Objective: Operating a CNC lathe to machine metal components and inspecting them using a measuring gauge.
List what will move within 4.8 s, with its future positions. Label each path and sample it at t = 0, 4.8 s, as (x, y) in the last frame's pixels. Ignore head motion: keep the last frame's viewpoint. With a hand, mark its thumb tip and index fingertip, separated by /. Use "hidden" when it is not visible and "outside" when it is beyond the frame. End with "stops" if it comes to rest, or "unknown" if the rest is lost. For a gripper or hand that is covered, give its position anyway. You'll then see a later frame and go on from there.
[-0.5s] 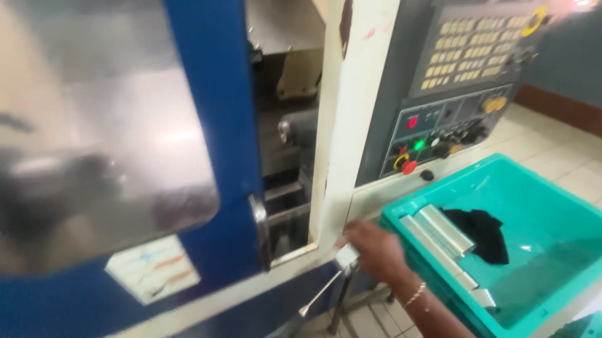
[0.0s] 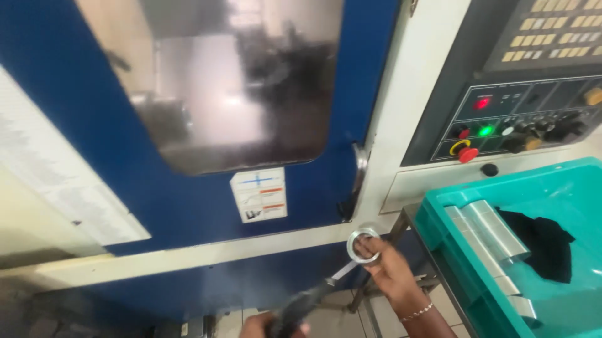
black air blow gun: (296, 310) (474, 250)
left hand: (297, 320)/(289, 314) (488, 276)/(495, 254)

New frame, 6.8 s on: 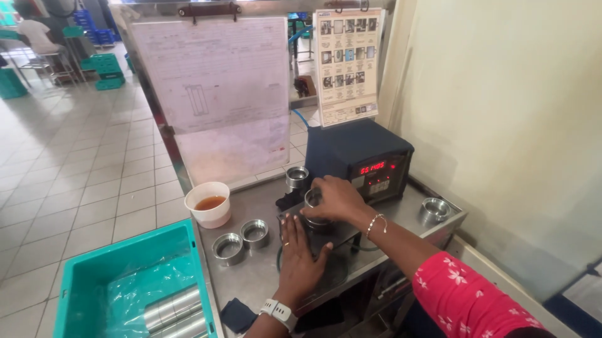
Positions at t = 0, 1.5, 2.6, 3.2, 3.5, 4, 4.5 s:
shiny metal ring: (316, 200) (315, 212) (313, 204) (317, 200) (316, 202) (317, 205) (318, 208)
right hand: (305, 214)/(317, 191) (299, 201)/(305, 188) (309, 214)/(305, 188) (311, 215)/(318, 188) (311, 218)/(317, 188) (318, 228)/(304, 193) (343, 305)/(338, 273)

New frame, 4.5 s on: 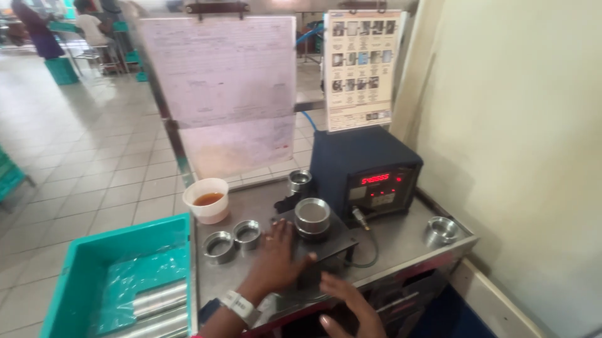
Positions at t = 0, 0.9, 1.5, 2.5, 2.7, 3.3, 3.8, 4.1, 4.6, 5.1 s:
shiny metal ring: (312, 215) (311, 219) (313, 218) (312, 220) (311, 190) (221, 242) hidden hidden hidden hidden
left hand: (313, 255)/(286, 221) (324, 225)/(302, 210) (311, 220)/(318, 212) (315, 234)/(326, 201) (307, 217)/(316, 184) (221, 284)/(235, 262) outside outside unknown
right hand: (324, 320)/(323, 286) (438, 332)/(434, 324) (432, 333)/(428, 328) outside/(435, 335) (450, 333)/(447, 326) outside unknown

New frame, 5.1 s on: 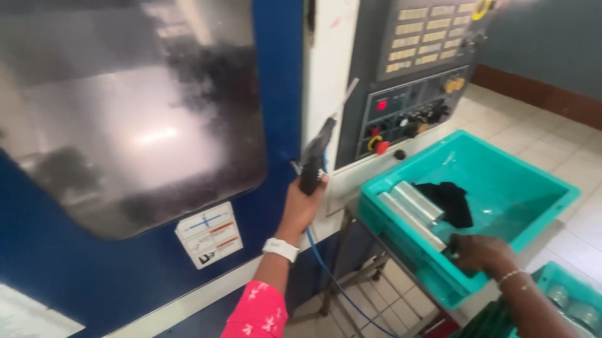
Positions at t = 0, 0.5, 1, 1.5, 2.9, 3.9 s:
black air blow gun: (314, 160) (186, 209) outside outside (108, 208) (102, 190)
blue sliding lathe door: (160, 146) outside outside outside outside outside
shiny metal ring: (451, 252) (350, 231) (201, 200) (145, 170) (173, 206) (155, 185)
left hand: (327, 177)/(317, 183) (216, 227)/(216, 209) (43, 297)/(43, 283) outside (108, 226)/(96, 221) (95, 217)/(84, 205)
right hand: (452, 263)/(453, 247) (448, 230)/(451, 228) (222, 173)/(200, 202) (155, 153)/(143, 167) (175, 192)/(170, 213) (156, 180)/(152, 189)

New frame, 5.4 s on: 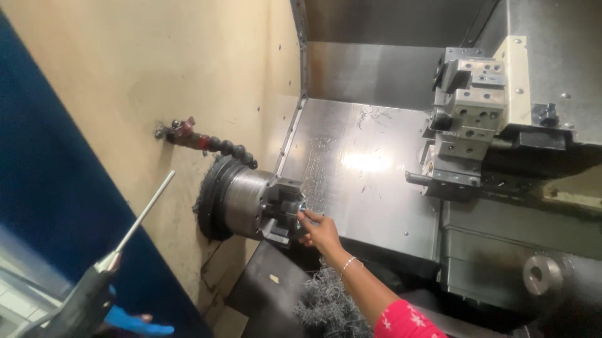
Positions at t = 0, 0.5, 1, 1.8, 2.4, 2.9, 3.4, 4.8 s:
black air blow gun: hidden hidden (136, 303) (213, 337) outside outside outside outside
blue sliding lathe door: (52, 235) (52, 235) (62, 207) (128, 223) (226, 273) (357, 323) stops
shiny metal ring: (305, 215) (303, 215) (292, 206) (292, 206) hidden hidden hidden hidden
shiny metal ring: (289, 208) (289, 208) (318, 229) outside outside hidden outside outside
right hand: (298, 215)/(304, 211) (298, 215)/(306, 210) (302, 211)/(301, 209) outside outside outside outside outside

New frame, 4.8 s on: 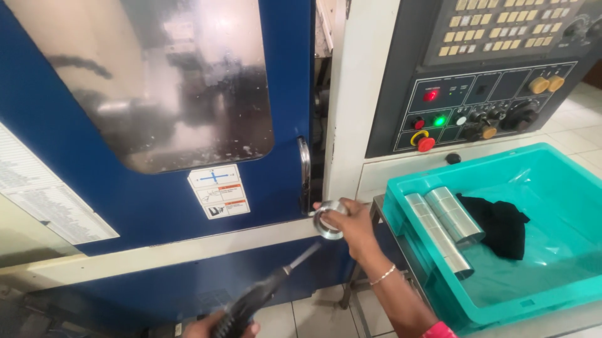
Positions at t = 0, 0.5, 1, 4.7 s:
black air blow gun: (249, 305) (254, 306) (258, 308) (480, 280)
right hand: (325, 214)/(328, 205) (311, 221)/(314, 215) (318, 195)/(318, 203) (331, 298)/(321, 318)

